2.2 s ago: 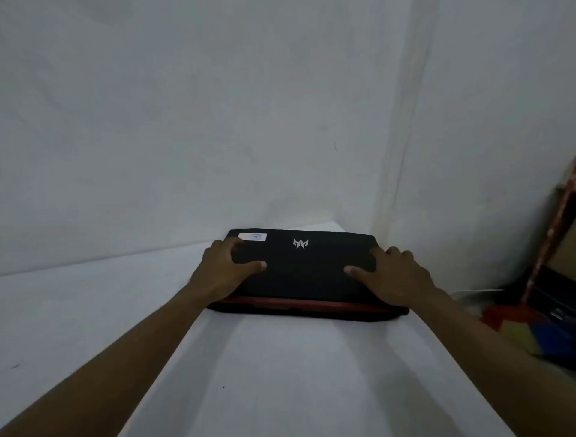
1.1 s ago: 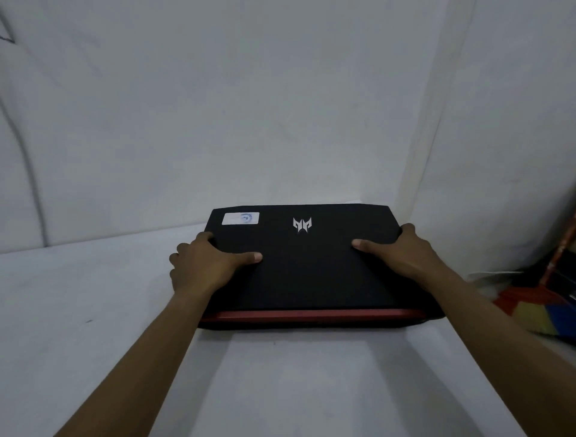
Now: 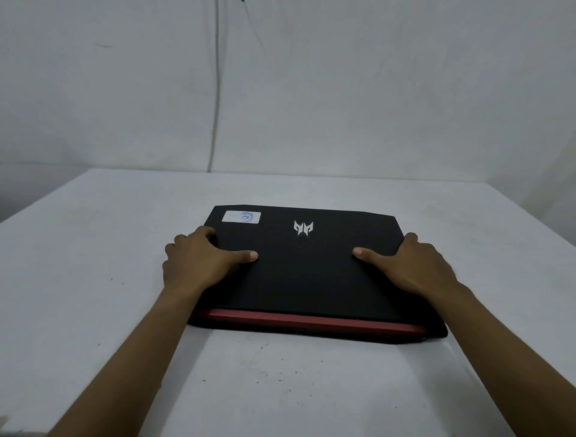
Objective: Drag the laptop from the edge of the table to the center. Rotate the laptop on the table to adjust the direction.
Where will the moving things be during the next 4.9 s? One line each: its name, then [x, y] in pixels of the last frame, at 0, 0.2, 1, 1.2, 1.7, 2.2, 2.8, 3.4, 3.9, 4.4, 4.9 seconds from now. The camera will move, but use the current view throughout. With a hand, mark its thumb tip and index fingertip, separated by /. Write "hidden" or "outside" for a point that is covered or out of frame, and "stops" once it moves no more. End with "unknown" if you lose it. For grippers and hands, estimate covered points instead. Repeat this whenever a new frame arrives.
black laptop with red hinge: [308, 267] [306, 269] [320, 262] [321, 255] [318, 256] [305, 272] [304, 274] [304, 278] [321, 277] [335, 291] [336, 291]
left hand: [257, 251]/[215, 233] [251, 254]/[218, 236] [286, 264]/[269, 247] [280, 240]/[267, 229] [256, 217]/[229, 209] [245, 222]/[228, 212] [243, 222]/[229, 211] [239, 220]/[228, 211] [248, 228]/[246, 223] [270, 289]/[268, 264] [260, 272]/[256, 266]
right hand: [356, 248]/[401, 246] [357, 249]/[401, 249] [375, 237]/[399, 223] [389, 238]/[414, 230] [379, 247]/[418, 255] [366, 277]/[416, 274] [291, 213]/[299, 194] [283, 205]/[289, 188] [329, 208]/[346, 197] [360, 219]/[385, 217] [366, 222]/[398, 223]

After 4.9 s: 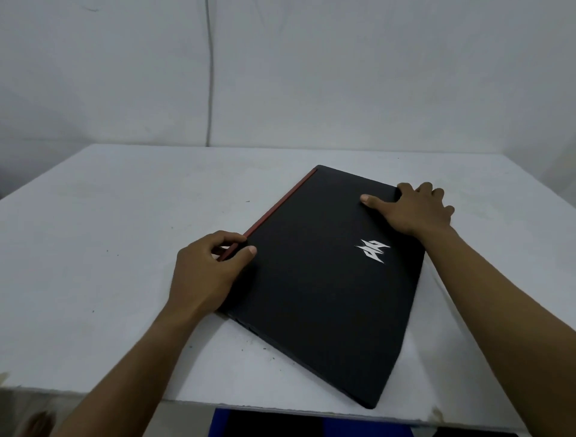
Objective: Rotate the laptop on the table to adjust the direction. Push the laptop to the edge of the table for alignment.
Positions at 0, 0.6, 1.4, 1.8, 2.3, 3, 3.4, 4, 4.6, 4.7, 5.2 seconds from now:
black laptop with red hinge: [328, 266] [310, 256] [312, 257] [309, 259] [302, 269] [291, 283] [291, 283] [291, 283] [298, 284] stops
left hand: [248, 245]/[245, 239] [222, 202]/[222, 207] [250, 249]/[225, 217] [235, 243]/[226, 211] [249, 233]/[242, 213] [414, 224]/[384, 208] [421, 244]/[391, 226] [378, 233]/[363, 217] [203, 213]/[205, 204] [201, 211]/[203, 201] [210, 215]/[211, 200]
right hand: [364, 195]/[400, 197] [383, 205]/[432, 208] [366, 193]/[396, 206] [375, 221]/[419, 237] [384, 235]/[428, 257] [424, 226]/[437, 211] [423, 226]/[438, 208] [416, 212]/[428, 203] [222, 223]/[237, 208] [205, 221]/[228, 208] [187, 227]/[225, 217]

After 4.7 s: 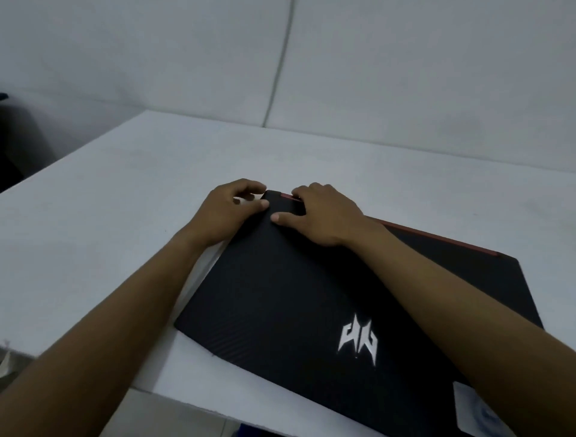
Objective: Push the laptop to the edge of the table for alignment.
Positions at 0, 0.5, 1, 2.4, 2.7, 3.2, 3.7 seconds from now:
black laptop with red hinge: [367, 302] [372, 304] [379, 314] [370, 318] [364, 321] [361, 323] [365, 325]
left hand: [267, 201]/[269, 190] [277, 208]/[276, 190] [280, 218]/[268, 206] [364, 243]/[354, 224] [446, 266]/[421, 236] [467, 271]/[431, 240] [462, 266]/[434, 236]
right hand: [272, 214]/[292, 200] [255, 219]/[289, 211] [249, 234]/[286, 220] [389, 241]/[392, 231] [468, 249]/[464, 249] [494, 246]/[485, 255] [488, 247]/[480, 251]

